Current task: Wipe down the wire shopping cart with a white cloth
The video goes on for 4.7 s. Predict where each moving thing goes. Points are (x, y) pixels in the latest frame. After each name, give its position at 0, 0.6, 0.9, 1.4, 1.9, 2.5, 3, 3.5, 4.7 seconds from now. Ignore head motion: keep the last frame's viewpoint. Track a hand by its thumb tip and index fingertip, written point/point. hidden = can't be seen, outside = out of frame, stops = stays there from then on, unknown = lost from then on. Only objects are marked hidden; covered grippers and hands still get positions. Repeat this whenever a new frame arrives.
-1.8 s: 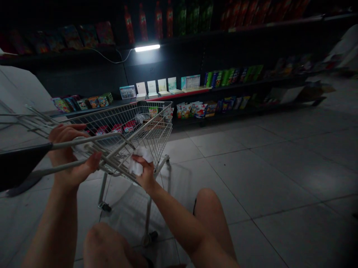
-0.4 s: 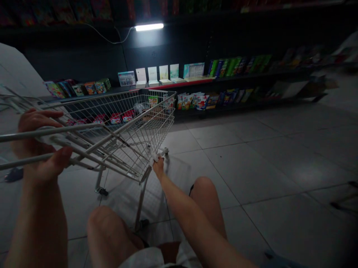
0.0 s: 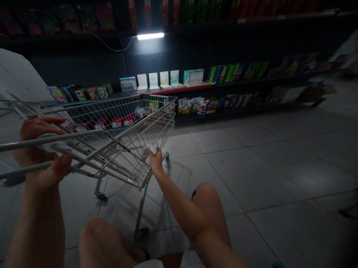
wire shopping cart: (115, 138) (122, 135) (118, 135) (117, 130) (123, 135) (126, 137) (126, 139) (125, 138) (121, 140)
white cloth: (151, 152) (145, 153) (135, 111) (116, 117) (105, 145) (109, 144) (123, 131) (137, 118) (145, 126)
left hand: (70, 152)/(62, 139) (81, 140)/(74, 130) (89, 134)/(81, 125) (75, 130)/(66, 122) (64, 156)/(64, 162) (112, 127)/(104, 142) (114, 128)/(103, 144) (110, 127)/(105, 142) (110, 141)/(99, 143)
right hand: (150, 150)/(150, 146) (147, 156)/(144, 150) (136, 123)/(131, 118) (117, 122)/(114, 120) (107, 150)/(103, 147) (114, 151)/(107, 150) unknown

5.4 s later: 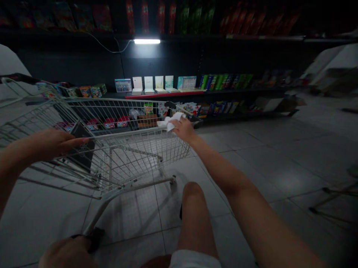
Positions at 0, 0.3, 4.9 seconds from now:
wire shopping cart: (111, 141) (110, 142) (98, 140)
white cloth: (172, 121) (186, 117) hidden
right hand: (169, 127)/(169, 124) (184, 124)/(183, 120) unknown

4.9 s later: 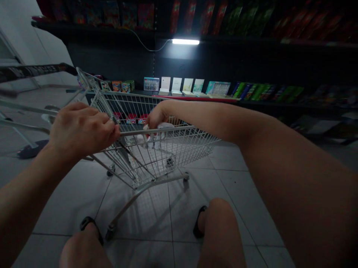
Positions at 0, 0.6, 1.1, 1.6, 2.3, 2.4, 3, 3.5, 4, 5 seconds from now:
white cloth: hidden hidden (157, 126) (157, 126) (181, 126) (187, 129) (195, 147) (158, 181) (192, 182) (217, 155)
left hand: (117, 128)/(106, 133) (107, 123)/(97, 128) (96, 117)/(87, 120) (132, 106)/(120, 108) (161, 130)/(146, 132) (156, 131)/(142, 133) (152, 133)/(134, 135) (203, 143)/(183, 143) (198, 144)/(179, 143) (190, 151)/(168, 149)

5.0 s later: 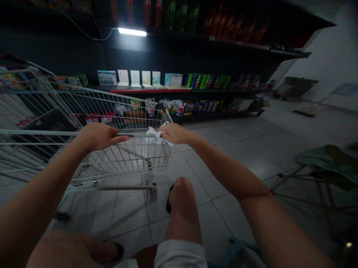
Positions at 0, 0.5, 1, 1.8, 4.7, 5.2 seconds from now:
wire shopping cart: (87, 136) (79, 143) (79, 146) (82, 136) (88, 130) (91, 129)
white cloth: (155, 136) (159, 144) (147, 175) (142, 137) hidden (153, 136)
left hand: (127, 136)/(113, 140) (101, 153)/(78, 155) (82, 157)/(61, 158) (139, 163)/(122, 158) (133, 146)/(116, 152) (131, 149)/(114, 156)
right hand: (159, 133)/(154, 136) (161, 151)/(158, 154) (153, 161)/(153, 166) (146, 139)/(143, 134) unknown

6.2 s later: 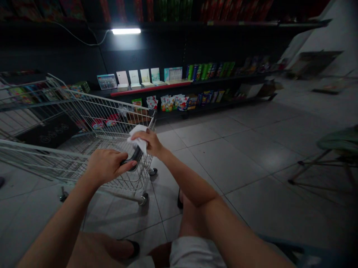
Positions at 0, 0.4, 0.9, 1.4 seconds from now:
wire shopping cart: (87, 141) (79, 143) (77, 153) (88, 156)
white cloth: (139, 137) (145, 122) (142, 145) (144, 154)
left hand: (135, 162)/(119, 165) (133, 163)/(117, 167) (72, 202)/(68, 211) unknown
right hand: (141, 141)/(136, 140) (144, 121)/(141, 123) (142, 143)/(138, 143) (144, 155)/(138, 152)

